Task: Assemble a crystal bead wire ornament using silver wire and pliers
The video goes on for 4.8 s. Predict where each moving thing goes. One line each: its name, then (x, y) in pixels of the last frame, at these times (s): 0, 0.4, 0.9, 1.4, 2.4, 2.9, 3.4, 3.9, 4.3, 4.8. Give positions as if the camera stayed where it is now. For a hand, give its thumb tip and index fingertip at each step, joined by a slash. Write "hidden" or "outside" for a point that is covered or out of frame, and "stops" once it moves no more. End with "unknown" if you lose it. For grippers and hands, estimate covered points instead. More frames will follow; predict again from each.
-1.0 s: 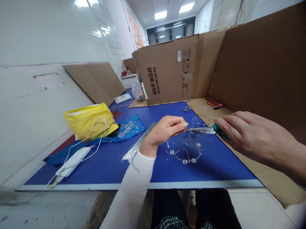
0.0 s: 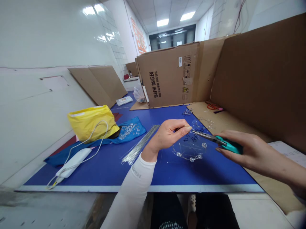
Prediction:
green-handled needle-nose pliers: (216, 140) (216, 142) (217, 143) (216, 144) (220, 141) (220, 140) (217, 141) (220, 140) (221, 137) (221, 133)
right hand: (217, 150)/(210, 142) (219, 155)/(209, 145) (222, 159)/(211, 151) (220, 158)/(215, 153) (218, 149)/(214, 145) (218, 150)/(213, 143) (219, 153)/(216, 151) (218, 147)/(214, 142) (223, 142)/(222, 140) (223, 140)/(221, 135)

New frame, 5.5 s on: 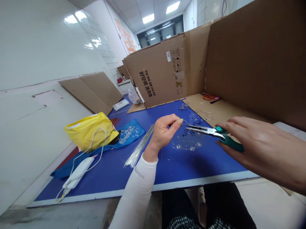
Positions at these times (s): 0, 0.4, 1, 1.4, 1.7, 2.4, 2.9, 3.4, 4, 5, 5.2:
green-handled needle-nose pliers: (216, 132) (216, 129) (207, 125) (207, 127) (212, 127) (208, 128) (208, 127) (208, 127) (208, 127) (223, 124) (227, 123)
crystal bead wire ornament: (185, 139) (184, 137) (182, 135) (181, 135) (181, 135) (182, 136) (182, 136) (182, 137) (182, 137) (181, 144) (181, 138)
left hand: (184, 120)/(180, 129) (183, 118)/(177, 128) (183, 118)/(174, 128) (180, 119)/(175, 128) (178, 119)/(175, 127) (179, 121)/(176, 129) (180, 121)/(175, 130) (181, 121)/(175, 130) (181, 121)/(176, 130) (172, 119)/(175, 126) (174, 117)/(175, 123)
right hand: (218, 143)/(221, 138) (217, 137)/(221, 136) (209, 133)/(219, 134) (209, 134)/(219, 134) (216, 136)/(223, 134) (209, 135)/(216, 133) (209, 135)/(219, 135) (212, 134)/(219, 134) (214, 133)/(221, 135) unknown

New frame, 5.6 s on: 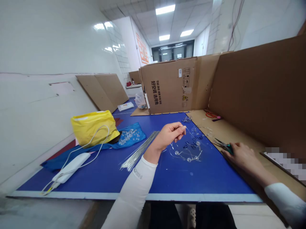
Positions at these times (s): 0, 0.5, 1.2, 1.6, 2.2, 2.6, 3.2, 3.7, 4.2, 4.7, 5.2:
crystal bead wire ornament: (186, 145) (186, 146) (183, 144) (181, 146) (183, 147) (184, 148) (186, 151) (180, 151) (176, 144) (176, 144) (176, 147)
short silver wire piece: hidden hidden hidden hidden hidden hidden hidden hidden hidden (193, 150) (190, 141)
left hand: (188, 126)/(184, 134) (191, 128)/(185, 137) (180, 132)/(176, 133) (178, 133)/(177, 135) (176, 133)/(177, 136) (178, 135)/(178, 136) (184, 140)/(183, 138) (178, 136)/(179, 138) (171, 133)/(173, 133) (171, 132)/(172, 133) (173, 134)/(174, 134)
right hand: (223, 149)/(228, 150) (193, 138)/(192, 137) (185, 132)/(187, 137) (183, 135)/(185, 139) (186, 134)/(188, 139) (186, 135)/(188, 140) (186, 136)/(189, 142) (190, 135)/(190, 139) (197, 157)/(200, 160) (199, 155)/(199, 157) (193, 148)/(195, 148)

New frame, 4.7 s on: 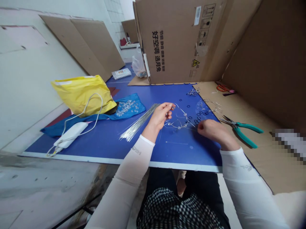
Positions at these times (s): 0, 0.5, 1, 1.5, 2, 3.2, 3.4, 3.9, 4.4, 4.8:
green-handled needle-nose pliers: (237, 125) (237, 125) (237, 125) (237, 125) (237, 125) (212, 126) stops
crystal bead wire ornament: (177, 118) (178, 122) (178, 123) (179, 129) (177, 134) (177, 136) (177, 137) stops
short silver wire piece: (194, 125) (195, 116) (194, 114) (188, 116) (187, 122) (188, 125) (189, 126) (189, 128) (189, 129) (188, 130)
left hand: (173, 105)/(174, 106) (175, 107)/(177, 107) (179, 109)/(179, 108) (187, 114)/(187, 115) (190, 118)/(188, 120) (192, 124)/(190, 124) (193, 125)/(190, 125) (194, 127)/(191, 127) stops
right hand: (200, 130)/(200, 132) (197, 123)/(199, 123) (196, 122)/(195, 122) (187, 120)/(188, 122) (203, 122)/(201, 121) (208, 129)/(203, 126) (208, 131)/(202, 126) (209, 131)/(203, 126) stops

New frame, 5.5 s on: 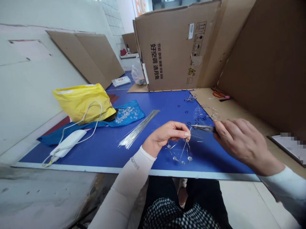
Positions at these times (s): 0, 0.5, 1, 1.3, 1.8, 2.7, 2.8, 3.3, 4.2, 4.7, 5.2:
green-handled needle-nose pliers: (213, 129) (215, 127) (221, 124) (239, 129) (257, 134) stops
crystal bead wire ornament: (179, 151) (180, 154) (179, 151) (180, 149) (181, 142) (188, 123) (191, 117) (190, 114) (186, 115) stops
short silver wire piece: (186, 142) (185, 144) (182, 138) (183, 136) (185, 129) (234, 83) (242, 75) (216, 87) (203, 90) (215, 81) (194, 98)
left hand: (191, 136)/(187, 138) (189, 136)/(186, 137) (185, 131)/(181, 132) (186, 129)/(183, 130) (186, 123)/(183, 126) (193, 106)/(191, 99) (193, 99)/(190, 95) (191, 89)/(188, 97) (190, 97)/(187, 99) (189, 95)/(188, 99) (188, 96)/(190, 99)
right hand: (215, 133)/(209, 125) (221, 127)/(210, 123) (220, 128)/(216, 118) (235, 131)/(237, 131) (217, 132)/(218, 124) (224, 87)/(224, 86) (230, 80)/(231, 80) (217, 86)/(218, 85) (207, 89)/(208, 88) (208, 87)/(210, 89) (192, 98)/(193, 103)

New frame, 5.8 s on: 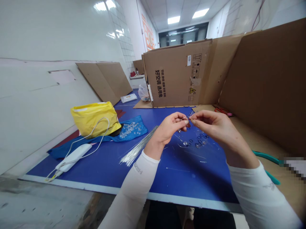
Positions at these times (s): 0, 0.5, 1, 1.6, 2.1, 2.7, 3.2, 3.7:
short silver wire piece: (190, 118) (189, 120) (190, 118) (201, 111) (196, 114) (194, 115) (195, 114) (197, 113)
right hand: (191, 121)/(190, 122) (187, 120)/(188, 123) (188, 119)/(191, 121) (202, 110)/(202, 110) (199, 112)/(198, 113) (199, 115)/(194, 116) (199, 114)/(195, 115) (199, 114)/(197, 114)

